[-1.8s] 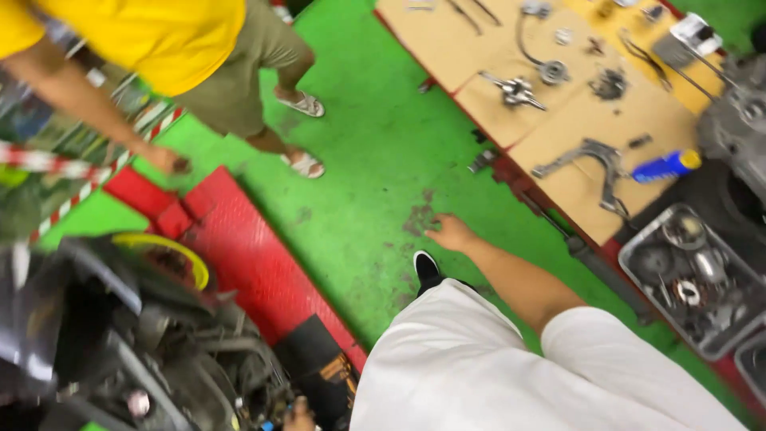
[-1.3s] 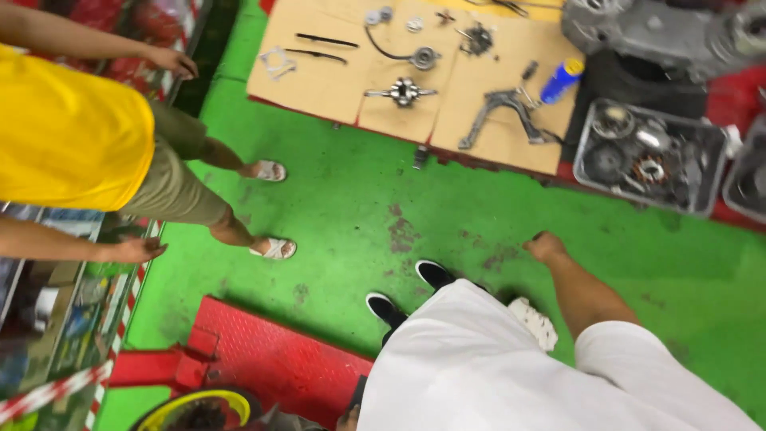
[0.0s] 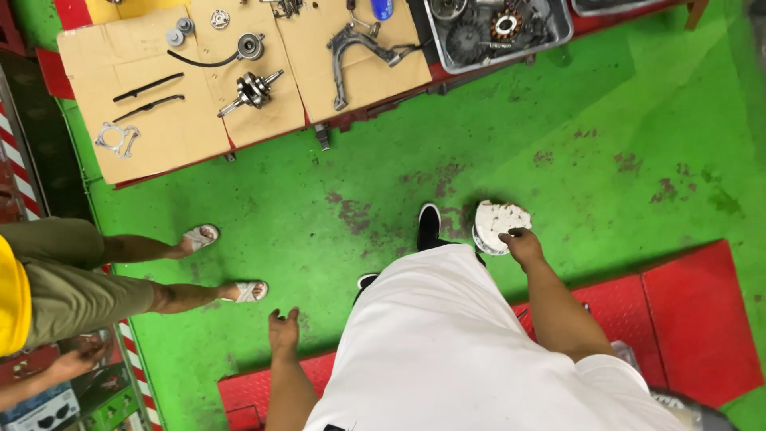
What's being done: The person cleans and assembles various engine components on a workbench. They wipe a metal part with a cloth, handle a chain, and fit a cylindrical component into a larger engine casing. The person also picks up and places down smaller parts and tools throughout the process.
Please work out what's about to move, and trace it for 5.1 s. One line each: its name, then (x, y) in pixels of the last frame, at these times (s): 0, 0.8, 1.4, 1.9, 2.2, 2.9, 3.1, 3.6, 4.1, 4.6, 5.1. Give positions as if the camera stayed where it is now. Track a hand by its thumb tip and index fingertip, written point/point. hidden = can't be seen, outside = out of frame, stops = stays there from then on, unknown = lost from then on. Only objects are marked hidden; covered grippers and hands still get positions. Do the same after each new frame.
left hand: (298, 305)/(277, 308) (311, 245)/(296, 249) (309, 226)/(300, 231) (324, 262)/(314, 269) (330, 269)/(320, 276) (324, 248)/(313, 254) (325, 254)/(314, 260) (292, 263)/(285, 272) (249, 269)/(248, 281) (204, 205)/(206, 217) (153, 60)/(178, 71)
right hand: (499, 234)/(510, 232) (511, 218)/(522, 221) (511, 220)/(523, 221) (517, 218)/(528, 220) (518, 221)/(528, 223) (517, 219)/(526, 220) (516, 218)/(524, 221) (483, 201)/(493, 201) (395, 128)/(406, 127) (294, 58)/(300, 57) (283, 18)/(279, 50)

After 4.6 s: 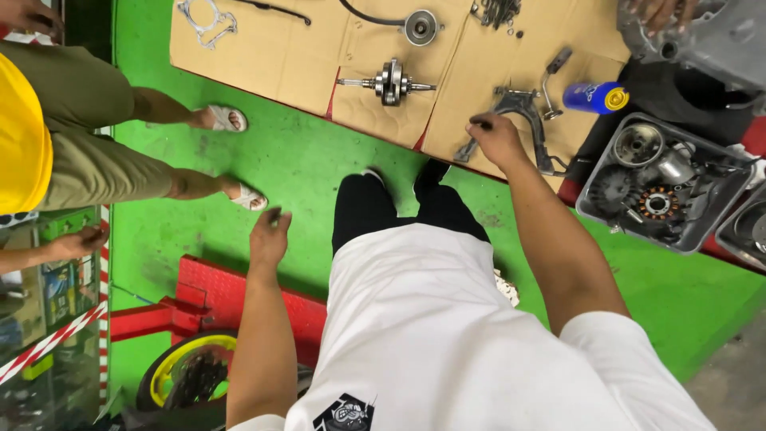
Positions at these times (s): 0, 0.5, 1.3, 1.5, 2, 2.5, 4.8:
white wiping cloth: (759, 171) (759, 171) (759, 171) (759, 171) (759, 171) (759, 171) outside
left hand: (288, 213)/(278, 211) (328, 37)/(344, 53) (334, 82)/(320, 73) (320, 89)/(308, 85) (401, 112)/(396, 103) (428, 182)/(430, 178) (496, 325)/(474, 317)
right hand: (468, 126)/(473, 120) (494, 89)/(460, 98) (488, 231)/(486, 234) (452, 284)/(447, 287) (350, 307)/(347, 317) (403, 358)/(397, 357) outside

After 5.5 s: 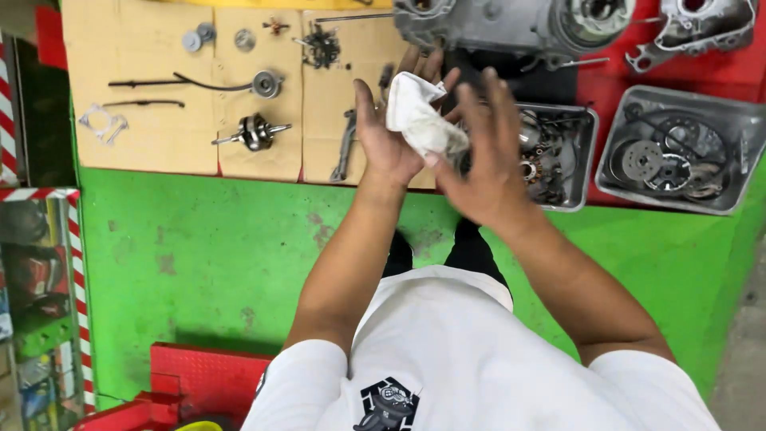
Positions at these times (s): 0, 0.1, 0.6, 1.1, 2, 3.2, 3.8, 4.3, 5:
steel crankshaft with connecting rod: (255, 133) (255, 133) (255, 133) (255, 133) (255, 133) (255, 133) (253, 133) (241, 131) (266, 85)
white wiping cloth: (419, 116) (373, 118) (271, 151) (259, 95) (269, 65) (256, 301) (207, 344) (173, 305) hidden
left hand: (356, 82)/(416, 49) (328, 103)/(383, 63) (215, 130)/(244, 105) (224, 113)/(267, 93) (265, 82)/(264, 43) (245, 295)/(255, 313) (204, 343)/(215, 333) (171, 296)/(178, 316) (183, 128)/(188, 135)
right hand: (422, 161)/(452, 100) (362, 171)/(384, 104) (281, 178)/(262, 150) (257, 94)/(248, 80) (269, 88)/(272, 90) (307, 42)/(301, 32) (279, 122)/(280, 132) (263, 117)/(265, 129) (265, 76)/(276, 87)

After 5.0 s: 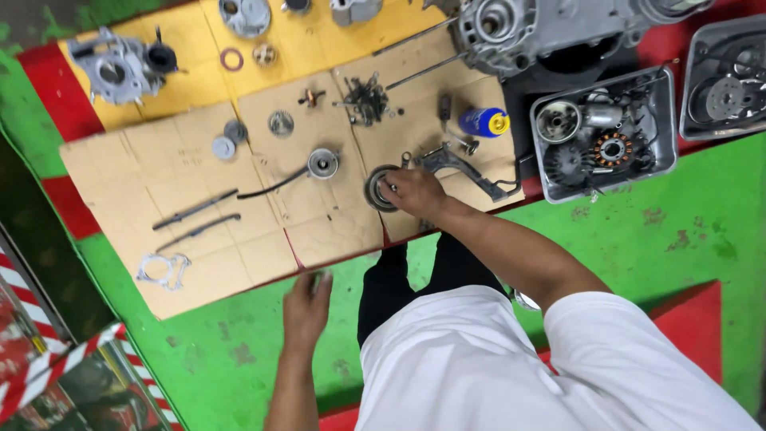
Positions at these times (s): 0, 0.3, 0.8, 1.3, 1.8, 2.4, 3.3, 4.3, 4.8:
steel crankshaft with connecting rod: (384, 189) (417, 188) (422, 181) (427, 174) (405, 187) (394, 197) (406, 186) (404, 177) (403, 177)
left hand: (327, 273)/(323, 272) (484, 93)/(470, 70) (550, 28)/(523, 23) (533, 47)/(502, 29) (368, 170)/(350, 163) (341, 271)/(334, 261) (369, 190)/(365, 193) (365, 200)/(365, 207) (363, 204)/(368, 209)
right hand: (380, 181)/(394, 187) (405, 196)/(417, 196) (411, 195)/(416, 196) (414, 188)/(416, 186) (403, 196)/(397, 186) (397, 211)/(392, 201) (424, 195)/(416, 197) (414, 181)/(408, 169) (413, 182)/(407, 171)

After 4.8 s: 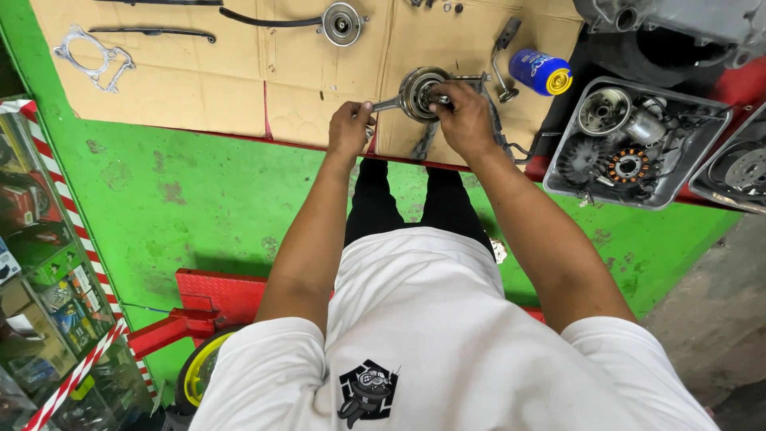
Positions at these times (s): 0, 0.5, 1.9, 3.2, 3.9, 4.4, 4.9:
steel crankshaft with connecting rod: (425, 95) (417, 97) (420, 103) (415, 101) (412, 92) (435, 131) (526, 183)
left hand: (367, 103)/(368, 111) (362, 107)/(363, 113) (371, 114)/(364, 109) (363, 114)/(356, 109) (365, 116)/(360, 117) (386, 117)/(375, 134) (510, 193)/(478, 209)
right hand: (432, 105)/(432, 89) (422, 105)/(421, 92) (416, 112)/(422, 94) (405, 104)/(425, 104) (408, 104)/(424, 108) (449, 132)/(463, 153) (545, 167)/(545, 193)

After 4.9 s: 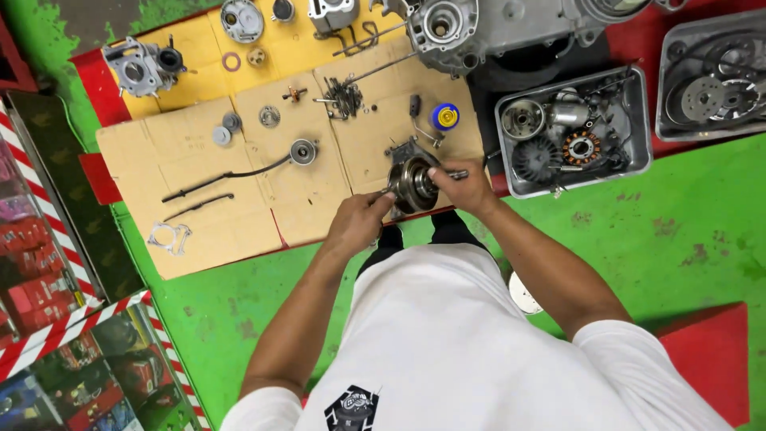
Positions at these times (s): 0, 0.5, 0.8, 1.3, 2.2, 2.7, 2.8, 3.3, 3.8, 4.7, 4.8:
steel crankshaft with connecting rod: (414, 184) (459, 165) (484, 160) (500, 143) (524, 158) (538, 174) (537, 178) (496, 184) (400, 174) (351, 178) (347, 174)
white wiping cloth: hidden hidden hidden (450, 192) (420, 216) (349, 291) (340, 300) hidden hidden (312, 360) (309, 348)
left hand: (392, 193)/(389, 216) (456, 177)/(439, 199) (487, 166)/(466, 194) (477, 145)/(466, 178) (430, 167)/(432, 194) (344, 255)/(339, 269) (339, 270)/(334, 285) (329, 280)/(327, 291) (328, 320)/(333, 319) (310, 355)/(317, 355) (307, 343)/(313, 343)
right hand: (427, 169)/(443, 187) (463, 187)/(460, 130) (482, 173)/(468, 129) (514, 128)/(486, 113) (538, 138)/(517, 129) (562, 155)/(543, 146) (557, 158)/(540, 149) (509, 162)/(499, 153) (397, 154)/(405, 152) (347, 156)/(360, 169) (349, 154)/(369, 163)

